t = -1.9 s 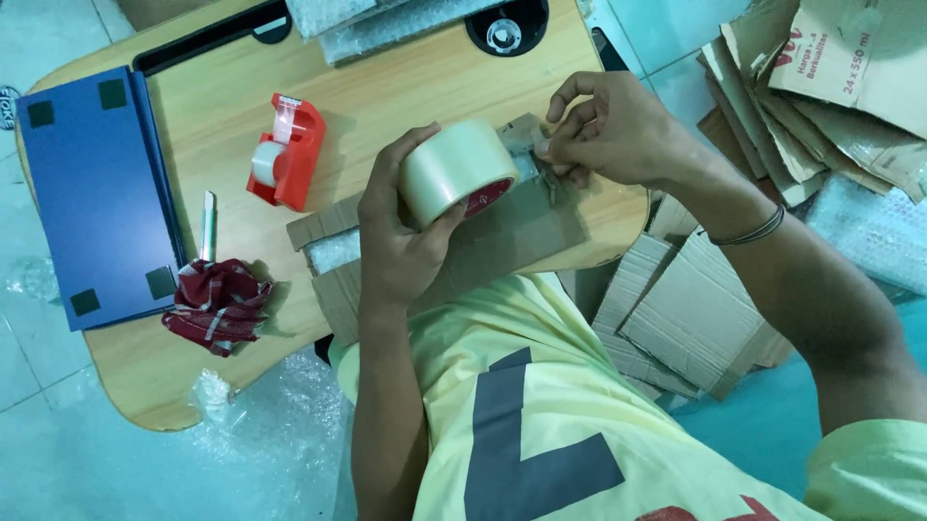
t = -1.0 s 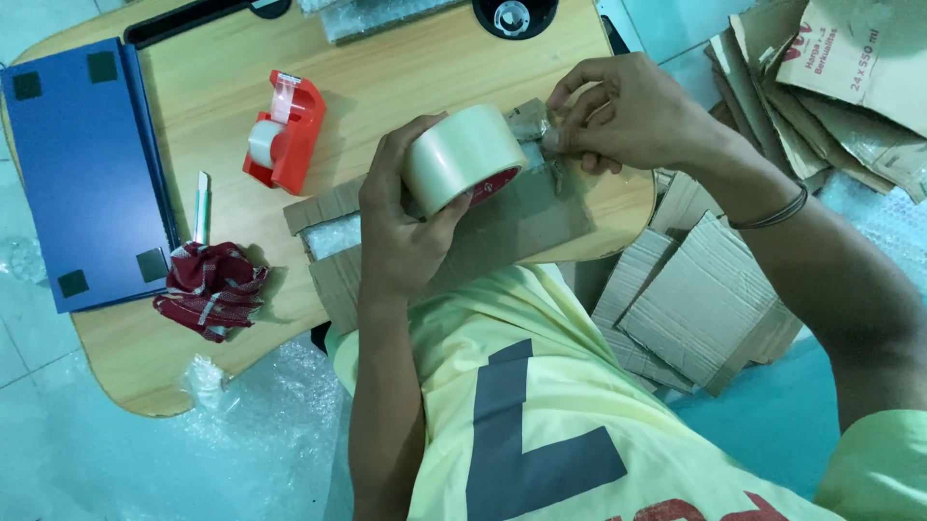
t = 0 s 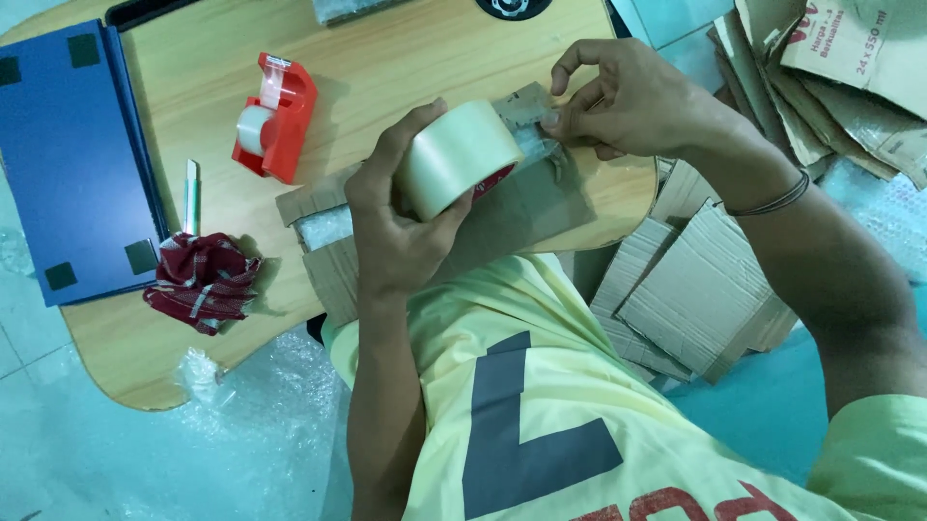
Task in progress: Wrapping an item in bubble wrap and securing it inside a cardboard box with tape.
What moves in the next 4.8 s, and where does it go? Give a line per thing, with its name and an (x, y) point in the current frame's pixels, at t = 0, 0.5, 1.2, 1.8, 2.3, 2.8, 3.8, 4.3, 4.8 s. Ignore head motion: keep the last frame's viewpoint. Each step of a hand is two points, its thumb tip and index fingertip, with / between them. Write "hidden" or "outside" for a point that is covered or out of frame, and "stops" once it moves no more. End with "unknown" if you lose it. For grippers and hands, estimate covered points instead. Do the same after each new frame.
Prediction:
left hand: (467, 194)/(436, 109) (474, 189)/(441, 103) (461, 179)/(425, 97) (462, 178)/(420, 95) (459, 174)/(420, 89) (450, 166)/(422, 87) (451, 168)/(421, 93) (457, 181)/(418, 99) (456, 181)/(417, 101)
right hand: (551, 132)/(553, 106) (553, 127)/(540, 113) (563, 166)/(530, 114) (554, 174)/(534, 99) (560, 127)/(538, 100) (556, 131)/(544, 76) (550, 138)/(533, 115) (552, 146)/(544, 92) (552, 145)/(557, 101)

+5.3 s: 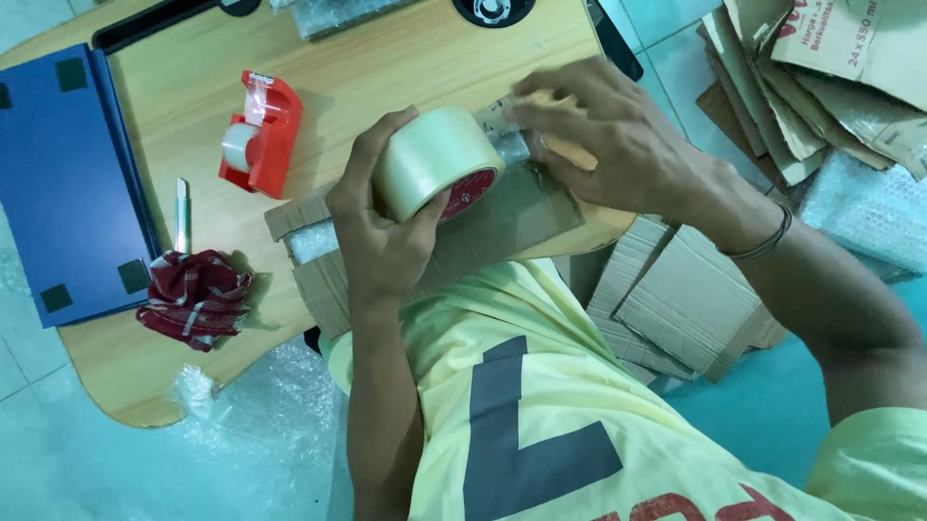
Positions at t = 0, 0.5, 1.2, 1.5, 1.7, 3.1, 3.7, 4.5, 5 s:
roll of clear packing tape: (439, 164) (438, 163) (438, 164) (440, 167) (444, 169) (402, 181) stops
left hand: (447, 192)/(412, 112) (447, 190)/(410, 114) (448, 193)/(411, 118) (451, 198)/(416, 130) (471, 209)/(420, 135) (440, 256)/(366, 159) (401, 228)/(364, 163) (385, 233)/(385, 115) (386, 224)/(386, 111)
right hand: (548, 150)/(517, 118) (546, 165)/(512, 118) (547, 63)/(490, 16) (486, 81)/(477, 40) (489, 80)/(480, 47) (480, 84)/(475, 61) (471, 263)/(437, 99) (468, 248)/(431, 117) (467, 244)/(433, 119)

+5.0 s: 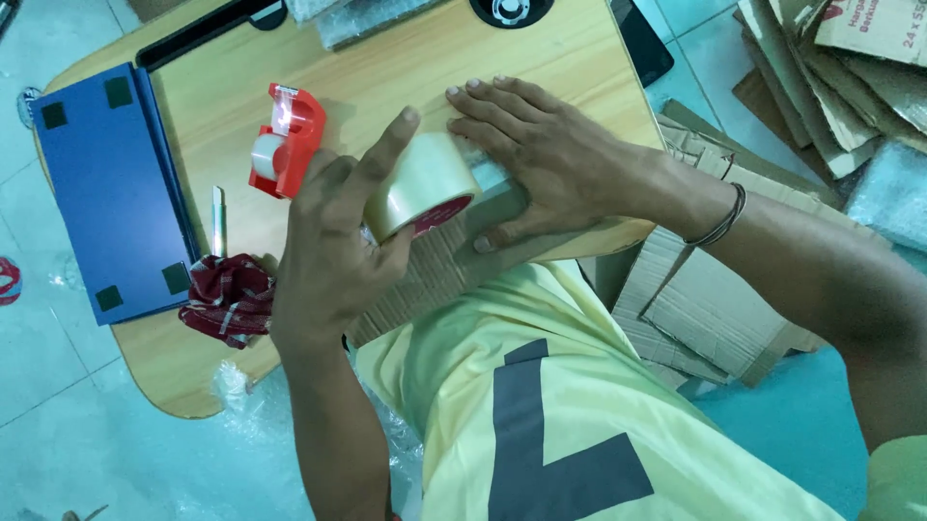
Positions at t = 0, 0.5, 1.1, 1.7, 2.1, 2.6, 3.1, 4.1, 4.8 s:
roll of clear packing tape: (423, 187) (425, 189) (426, 185) (424, 182) (384, 196) (370, 206) (378, 200) (353, 211) (363, 205)
cardboard package with bubble-wrapped item: (446, 230) (446, 230) (433, 228) (431, 214) (423, 215) (411, 219) (409, 219) (400, 221) (397, 221)
left hand: (408, 226)/(406, 116) (411, 234)/(396, 127) (405, 231)/(408, 109) (407, 223)/(400, 163) (368, 211)/(372, 163) (368, 217)/(363, 176) (387, 203)/(375, 166) (360, 206)/(353, 179) (374, 198)/(365, 178)
right hand: (489, 246)/(455, 122) (492, 171)/(457, 107) (495, 181)/(456, 131) (497, 201)/(459, 143) (496, 202)/(454, 145) (450, 283)/(433, 137) (439, 281)/(407, 137) (425, 252)/(402, 135) (440, 191)/(407, 133)

